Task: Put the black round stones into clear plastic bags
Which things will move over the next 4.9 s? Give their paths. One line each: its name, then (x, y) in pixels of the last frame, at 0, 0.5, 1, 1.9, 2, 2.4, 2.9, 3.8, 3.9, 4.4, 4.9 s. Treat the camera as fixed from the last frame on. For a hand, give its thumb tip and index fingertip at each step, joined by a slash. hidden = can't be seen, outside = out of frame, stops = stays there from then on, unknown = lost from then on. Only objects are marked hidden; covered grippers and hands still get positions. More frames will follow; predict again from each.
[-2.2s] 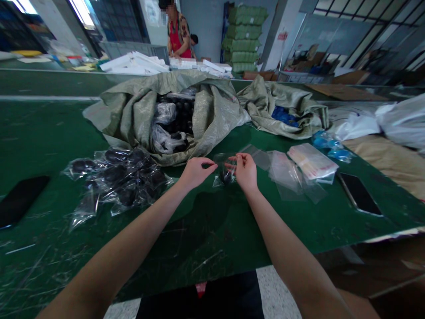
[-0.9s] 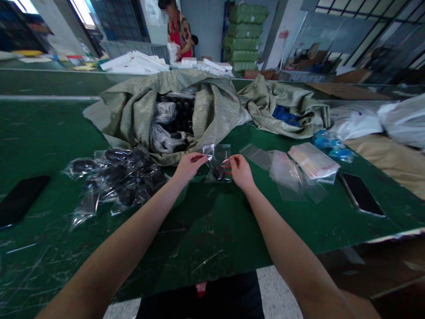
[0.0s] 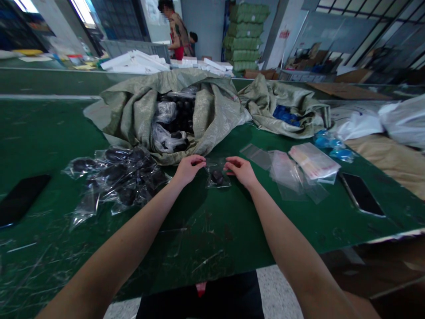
left hand: (206, 163)/(206, 161) (211, 173)/(209, 176) (211, 174)/(209, 177) (210, 173)/(209, 177) (210, 173)/(209, 177) (209, 173)/(207, 178) (209, 171)/(205, 177) (206, 165)/(206, 165) (206, 165)/(206, 163) (206, 164)/(207, 163) (207, 163)/(204, 160)
right hand: (225, 163)/(225, 160) (227, 165)/(226, 163) (227, 175)/(229, 177) (225, 173)/(227, 177) (225, 174)/(226, 177) (229, 174)/(231, 178) (228, 174)/(231, 178) (227, 164)/(228, 163) (228, 164)/(228, 164) (234, 153)/(234, 163) (228, 163)/(227, 165)

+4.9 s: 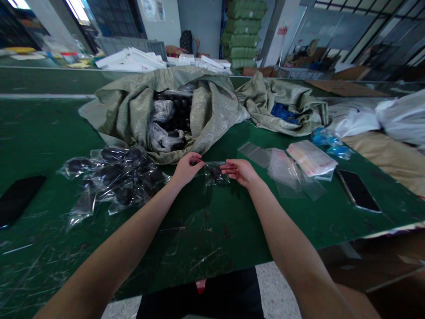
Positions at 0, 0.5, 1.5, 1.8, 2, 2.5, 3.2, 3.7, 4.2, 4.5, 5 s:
black round stone in clear plastic bag: (215, 173) (215, 174) (217, 174) (217, 174) (217, 174) (217, 174) (217, 175) (163, 162) (156, 177) stops
left hand: (205, 162)/(202, 158) (210, 167)/(206, 170) (211, 176)/(207, 179) (210, 179)/(207, 180) (211, 179)/(207, 181) (211, 178)/(207, 174) (211, 177)/(206, 176) (163, 162)/(164, 163) (165, 146)/(160, 149) (181, 137)/(174, 136) (162, 109)/(155, 112)
right hand: (226, 161)/(225, 163) (227, 164)/(226, 164) (227, 172)/(226, 172) (227, 174)/(226, 172) (226, 176)/(226, 174) (223, 176)/(227, 175) (223, 176)/(225, 176) (222, 167)/(222, 165) (224, 163)/(224, 165) (227, 161)/(228, 163) (248, 157)/(247, 160)

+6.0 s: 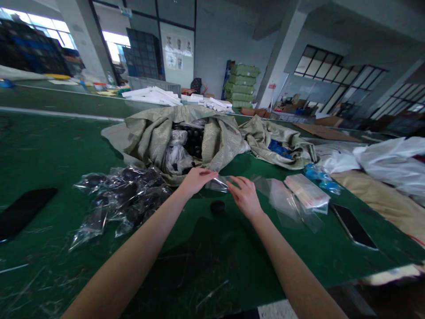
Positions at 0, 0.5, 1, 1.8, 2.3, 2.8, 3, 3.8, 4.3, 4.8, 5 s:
clear plastic bag: (220, 183) (207, 178) (199, 174) (206, 170) (208, 164) (204, 160) (205, 164) (202, 159) (204, 157) (207, 163) (208, 163)
left hand: (218, 173)/(217, 177) (211, 169)/(210, 175) (204, 165)/(201, 166) (205, 166)/(205, 169) (204, 163)/(202, 173) (204, 167)/(201, 176) (201, 164)/(198, 174) (196, 163)/(193, 166) (202, 167)/(201, 169) (212, 168)/(212, 160) (209, 170)/(209, 149)
right hand: (230, 189)/(225, 183) (208, 175)/(208, 176) (253, 181)/(253, 181) (210, 166)/(210, 170) (214, 162)/(208, 161) (211, 165)/(206, 158) (208, 171)/(206, 171) (216, 167)/(209, 162) (217, 165)/(209, 159) (214, 170)/(203, 171) (218, 164)/(204, 162)

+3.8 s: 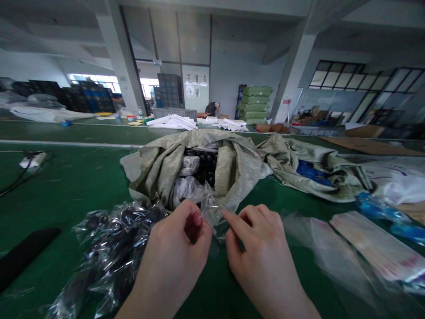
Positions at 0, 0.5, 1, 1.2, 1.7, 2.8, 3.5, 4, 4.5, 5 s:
black round stone: (238, 266) (238, 266) (238, 266) (238, 266) (238, 266) (238, 266) (238, 266) (238, 266) (240, 265) (275, 257)
clear plastic bag: (212, 209) (215, 210) (220, 213) (221, 213) (226, 210) (227, 206) (222, 222) (243, 252) (243, 246) (249, 251)
left hand: (202, 220)/(197, 227) (211, 233)/(209, 237) (226, 230)/(226, 216) (223, 229)/(221, 194) (213, 220)/(217, 197) (211, 219)/(207, 231) (210, 228)/(205, 247) (240, 254)/(230, 260) (239, 253)/(229, 256) (245, 260)/(238, 260)
right hand: (232, 224)/(222, 215) (234, 226)/(222, 214) (229, 222)/(213, 224) (235, 214)/(215, 211) (237, 216)/(217, 210) (234, 226)/(223, 212) (241, 233)/(229, 217) (255, 277)/(245, 261) (244, 276)/(242, 254) (289, 278)/(287, 258)

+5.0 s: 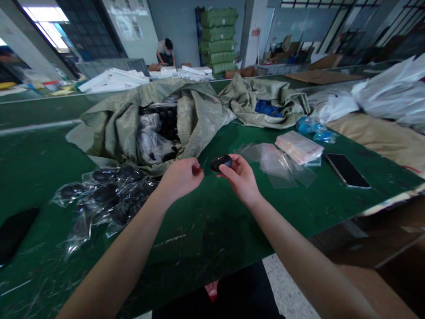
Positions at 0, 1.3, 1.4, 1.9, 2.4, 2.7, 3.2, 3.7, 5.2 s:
black round stone: (221, 164) (207, 173) (206, 173) (209, 170) (211, 167) (213, 167) (208, 165) hidden (190, 172)
clear plastic bag: (205, 167) (202, 167) (203, 167) (201, 163) (204, 158) (205, 159) (203, 156) (200, 152) (192, 167)
left hand: (202, 171)/(199, 174) (200, 164)/(197, 174) (201, 165)/(198, 173) (204, 167)/(201, 173) (208, 170)/(206, 171) (209, 170)/(207, 171) (204, 162)/(199, 162) (204, 162)/(205, 161) (186, 157)/(187, 166)
right hand: (221, 165)/(226, 160) (205, 182)/(210, 167) (203, 182)/(209, 168) (206, 175)/(211, 171) (209, 172)/(213, 165) (211, 171)/(213, 162) (207, 169)/(208, 159) (207, 170)/(203, 160) (206, 175)/(194, 168)

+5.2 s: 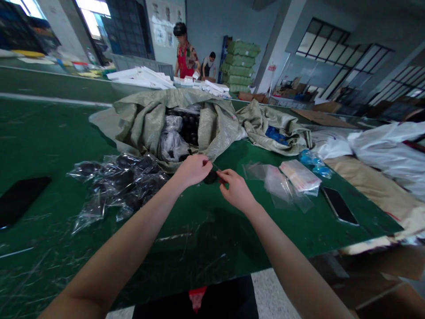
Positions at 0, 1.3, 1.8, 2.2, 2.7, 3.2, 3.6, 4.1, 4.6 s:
black round stone: (211, 176) (211, 180) (209, 181) (206, 188) (206, 193) (211, 187) (217, 188) (218, 189) (213, 184)
clear plastic bag: (212, 172) (208, 176) (208, 178) (204, 185) (203, 191) (209, 182) (215, 188) (215, 186) (217, 179)
left hand: (210, 162)/(207, 170) (210, 166)/(209, 172) (205, 166)/(200, 170) (203, 168)/(200, 169) (210, 176)/(205, 179) (210, 164)/(206, 172) (215, 178)/(215, 179) (217, 179)/(215, 181) (213, 173)/(212, 176)
right hand: (223, 182)/(213, 173) (218, 189)/(213, 188) (220, 184)/(218, 184) (220, 184)/(217, 184) (214, 182)/(213, 181) (214, 181)/(215, 183) (219, 179)/(220, 181) (224, 181)/(226, 180) (232, 186)/(232, 183)

